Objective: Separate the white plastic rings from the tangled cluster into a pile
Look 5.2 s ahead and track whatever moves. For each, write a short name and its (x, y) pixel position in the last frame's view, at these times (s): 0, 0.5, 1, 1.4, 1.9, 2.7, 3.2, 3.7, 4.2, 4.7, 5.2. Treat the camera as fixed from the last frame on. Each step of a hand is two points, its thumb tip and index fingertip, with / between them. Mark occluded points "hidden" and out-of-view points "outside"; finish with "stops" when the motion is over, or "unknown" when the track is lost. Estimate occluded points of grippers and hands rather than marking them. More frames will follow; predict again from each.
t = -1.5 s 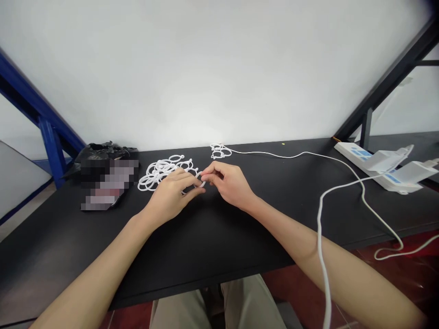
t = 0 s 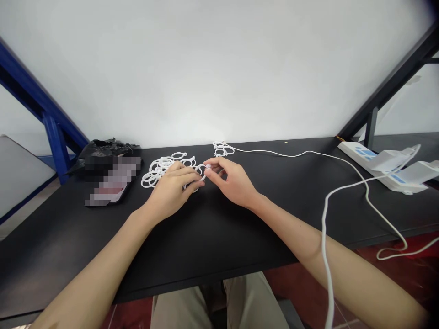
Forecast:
white plastic ring: (228, 151) (228, 151) (228, 151) (223, 153) (218, 155) (202, 171) (200, 175) (198, 171) (198, 171) hidden hidden
white plastic ring: (219, 153) (219, 153) (219, 153) (219, 153) (219, 153) (219, 153) (219, 153) (219, 153) (219, 153) (201, 162) (198, 169)
left hand: (203, 182)/(202, 186) (208, 187)/(208, 190) (179, 170)/(178, 171) (183, 170)/(183, 170) (190, 170)/(192, 166) (199, 178)/(198, 181) (200, 179)/(199, 185) (194, 173)/(191, 178) (180, 170)/(180, 166) (197, 175)/(193, 158) (197, 178)/(199, 164)
right hand: (206, 172)/(203, 167) (206, 171)/(209, 176) (224, 165)/(227, 157) (224, 162)/(226, 152) (215, 163)/(214, 164) (200, 167)/(197, 169) (200, 167)/(198, 172) (203, 165)/(200, 163) (223, 162)/(220, 154) (203, 167)/(203, 168) (196, 172)/(194, 163)

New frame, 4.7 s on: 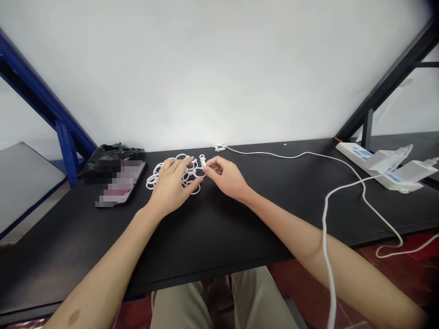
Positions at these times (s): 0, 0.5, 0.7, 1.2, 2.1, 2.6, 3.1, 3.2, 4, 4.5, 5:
white plastic ring: (203, 164) (200, 171) (199, 174) (200, 175) (201, 172) (201, 172) (201, 172) (201, 172) hidden hidden hidden
white plastic ring: (219, 148) (219, 148) (219, 148) (219, 148) (219, 148) (217, 149) (215, 161) (205, 166) (203, 173) (203, 176) (202, 172)
left hand: (199, 177)/(196, 161) (199, 179)/(201, 166) (203, 183)/(203, 169) (205, 183)/(202, 169) (195, 175)/(189, 161) (185, 174)/(179, 161) (195, 177)/(194, 162) (198, 177)/(200, 163) (202, 180)/(200, 169) (206, 185)/(203, 172) (183, 166)/(178, 155)
right hand: (205, 169)/(206, 170) (198, 173)/(196, 165) (199, 171)/(198, 173) (202, 171)/(201, 177) (207, 170)/(206, 172) (218, 155)/(215, 150) (218, 169)/(214, 169) (212, 173)/(206, 173) (205, 179)/(200, 174) (204, 175)/(205, 180) (216, 166)/(217, 160)

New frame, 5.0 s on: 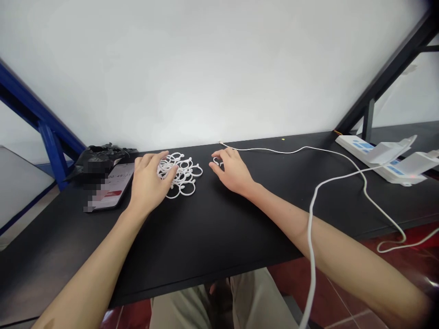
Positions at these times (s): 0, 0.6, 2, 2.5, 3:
white plastic ring: (217, 161) (210, 158) (195, 175) (195, 170) (197, 171)
left hand: (176, 166)/(170, 154) (176, 168)/(171, 157) (202, 185)/(198, 169) (195, 177)/(192, 162) (176, 168)/(168, 154)
right hand: (211, 164)/(212, 158) (217, 165)/(215, 164) (197, 174)/(195, 178) (199, 172)/(197, 167) (209, 173)/(211, 164)

